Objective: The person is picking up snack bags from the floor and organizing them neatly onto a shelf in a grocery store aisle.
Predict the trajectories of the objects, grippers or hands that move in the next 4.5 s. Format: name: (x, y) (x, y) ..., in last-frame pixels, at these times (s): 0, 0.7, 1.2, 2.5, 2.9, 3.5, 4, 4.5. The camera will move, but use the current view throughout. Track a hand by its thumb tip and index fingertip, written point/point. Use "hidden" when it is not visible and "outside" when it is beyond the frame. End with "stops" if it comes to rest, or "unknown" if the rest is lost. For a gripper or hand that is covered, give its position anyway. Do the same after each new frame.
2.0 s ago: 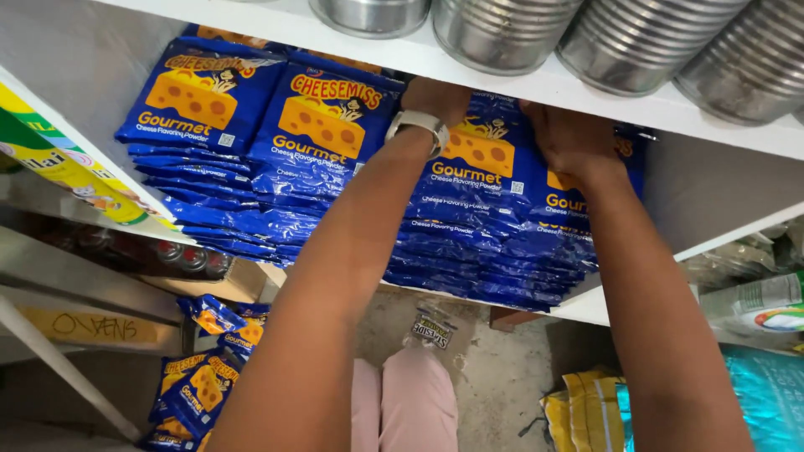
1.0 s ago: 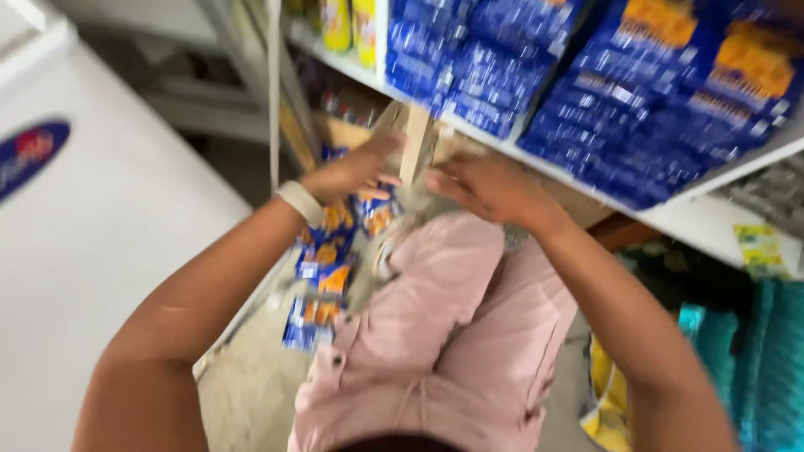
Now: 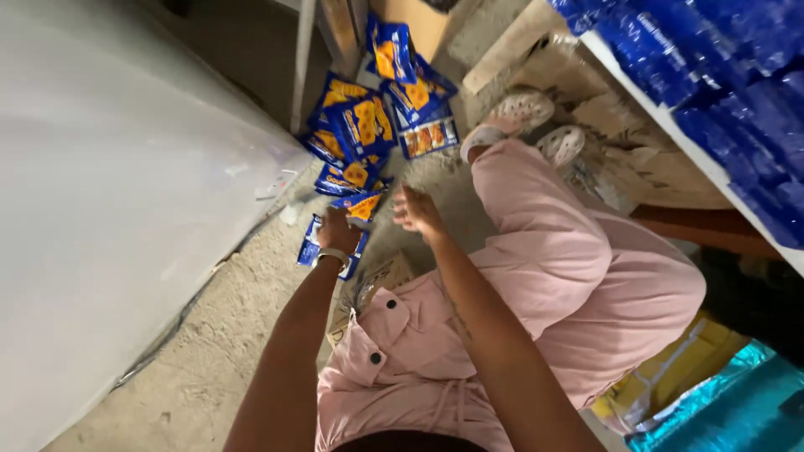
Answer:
blue Cheesemiss cheese powder bag: (363, 205) (391, 210) (396, 205) (381, 249) (388, 233) (395, 228) (392, 231) (395, 216)
left hand: (353, 221)/(346, 212) (385, 205)/(383, 206) (372, 189)/(380, 192) (360, 189)/(349, 162) (370, 189)/(368, 187) (373, 186)/(375, 191) (368, 191)/(368, 196) (339, 153)/(333, 142)
right hand: (406, 185)/(394, 198) (426, 179)/(411, 189) (444, 156)/(429, 155) (384, 243)/(384, 223) (406, 195)/(404, 178) (427, 196)/(430, 180) (450, 177)/(443, 171) (410, 202)/(405, 180)

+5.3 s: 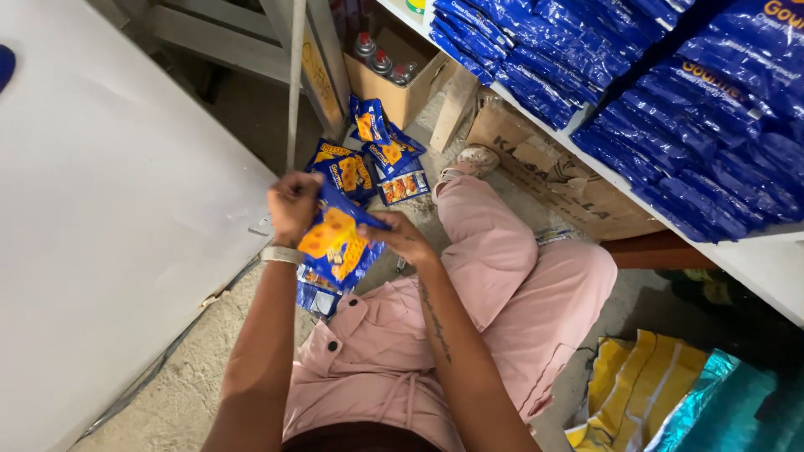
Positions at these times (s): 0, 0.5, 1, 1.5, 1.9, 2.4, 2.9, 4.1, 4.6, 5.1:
blue Cheesemiss cheese powder bag: (337, 235) (368, 217) (362, 221) (365, 222) (365, 233) (358, 214) (366, 205) (374, 201) (372, 199) (365, 220)
left hand: (325, 180)/(321, 188) (353, 201)/(357, 204) (348, 209)/(349, 205) (333, 190)/(328, 178) (361, 237)/(359, 218) (351, 211)/(344, 219) (348, 196)/(358, 196) (351, 174)/(362, 185) (358, 222)/(357, 185) (357, 228)/(365, 218)
right hand: (360, 231)/(359, 233) (404, 199)/(400, 194) (383, 213)/(382, 209) (378, 214)/(379, 213) (366, 228)/(366, 225) (398, 207)/(398, 191) (389, 209)/(385, 206) (390, 217)/(383, 201) (390, 218)/(384, 204) (382, 238)/(377, 216)

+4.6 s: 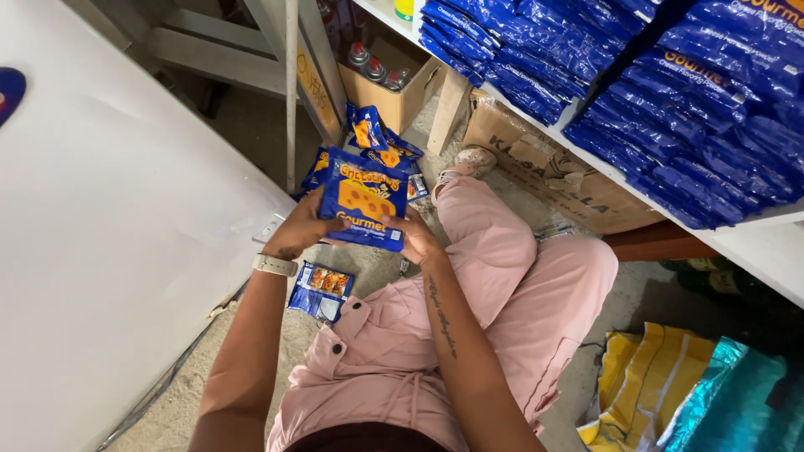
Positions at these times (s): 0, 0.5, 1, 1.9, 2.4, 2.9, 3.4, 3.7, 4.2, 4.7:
blue Cheesemiss cheese powder bag: (366, 201) (360, 222) (353, 224) (365, 226) (423, 189) (667, 200) outside outside outside outside
left hand: (352, 223)/(350, 188) (352, 230)/(360, 220) (343, 224)/(349, 214) (351, 247)/(355, 233) (391, 216)/(395, 179) (561, 201)/(595, 170) (529, 179)/(548, 177) (527, 174)/(537, 174) (529, 167)/(537, 167) (493, 143)/(512, 141)
right hand: (384, 219)/(378, 205) (377, 239)/(372, 218) (371, 251)/(368, 221) (380, 242)/(377, 220) (455, 210)/(451, 189) (693, 252)/(688, 202) outside outside outside outside

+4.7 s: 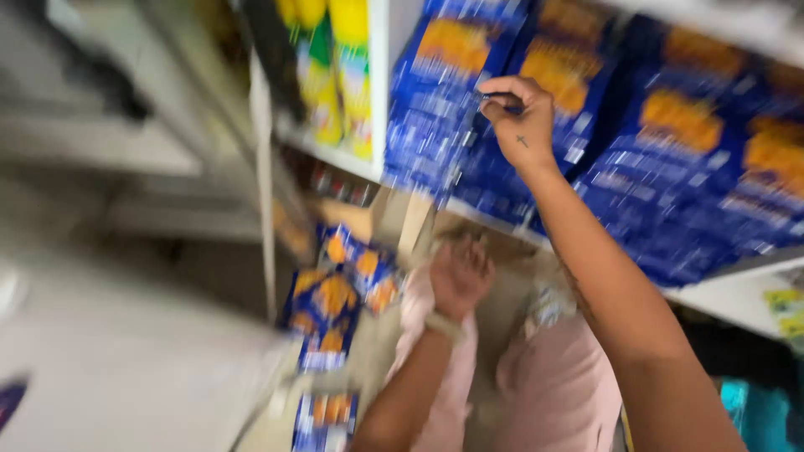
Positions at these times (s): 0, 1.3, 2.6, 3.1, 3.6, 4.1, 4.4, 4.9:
blue Cheesemiss cheese powder bag: (327, 345) (358, 340) (397, 365) (397, 368) (392, 367) (395, 393) (389, 388) (383, 371)
left hand: (444, 248)/(461, 244) (364, 319)/(367, 327) (346, 331)/(361, 323) (369, 353)/(388, 349) (375, 362)/(379, 348) (395, 372)/(386, 359) (381, 369)/(380, 368) (346, 346)/(357, 335)
right hand: (483, 109)/(484, 94) (424, 296)/(425, 289) (404, 311)/(393, 323) (391, 327)/(407, 331) (386, 340)/(393, 319) (378, 363)/(397, 355) (387, 343)/(397, 342) (392, 338)/(387, 336)

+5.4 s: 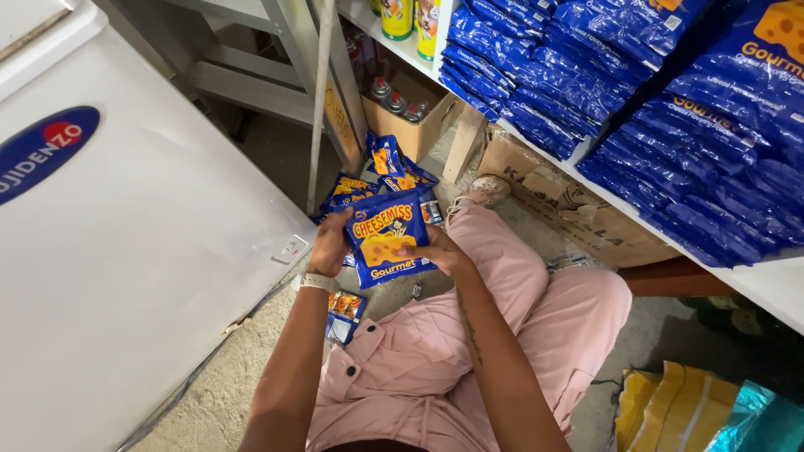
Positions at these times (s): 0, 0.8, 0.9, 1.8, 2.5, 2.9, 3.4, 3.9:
left hand: (348, 207)/(358, 207) (375, 223)/(380, 226) (369, 218)/(380, 218) (388, 253)/(390, 238) (384, 248)/(388, 243) (385, 262)/(386, 246) (376, 246)/(372, 222) (342, 210)/(366, 210)
right hand: (399, 254)/(395, 234) (408, 240)/(403, 227) (407, 240)/(403, 228) (421, 215)/(415, 216) (417, 235)/(412, 222) (413, 241)/(408, 212) (413, 260)/(400, 214) (412, 265)/(398, 213)

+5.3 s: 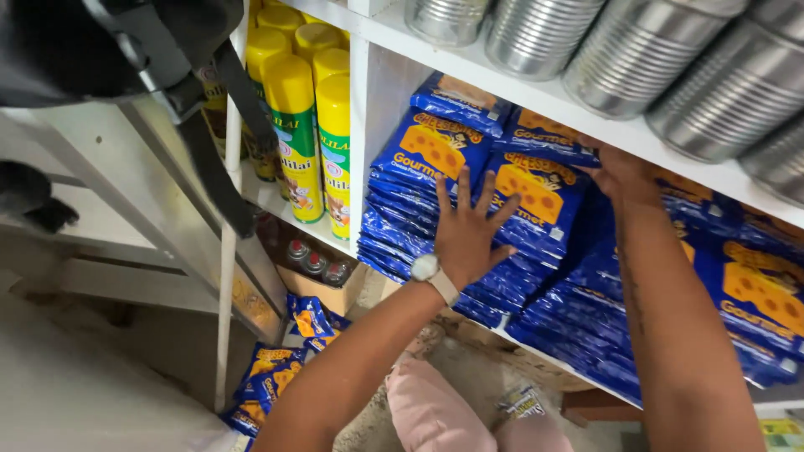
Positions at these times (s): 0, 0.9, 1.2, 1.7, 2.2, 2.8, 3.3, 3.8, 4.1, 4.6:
blue Cheesemiss cheese powder bag: (550, 134) (556, 136) (569, 134) hidden hidden hidden hidden hidden hidden hidden
blue Cheesemiss cheese powder bag: (293, 399) (293, 399) (293, 399) (293, 399) (293, 399) (350, 361) (401, 375) (447, 423) (452, 434) (473, 445)
left hand: (514, 250)/(519, 195) (525, 251)/(532, 194) (475, 316)/(502, 278) (332, 424)/(334, 432) (340, 431)/(348, 429) (316, 389)/(319, 383) (339, 381)/(345, 376) (358, 444)/outside (361, 419)/(360, 434) (385, 420)/(376, 438)
right hand: (587, 126)/(596, 112) (543, 148)/(576, 123) (513, 225)/(537, 189) (355, 385)/(358, 360) (397, 425)/(396, 401) (388, 425)/(385, 400) (384, 402)/(391, 379) (396, 367)/(392, 380) (401, 371)/(410, 392) (402, 373)/(406, 391)

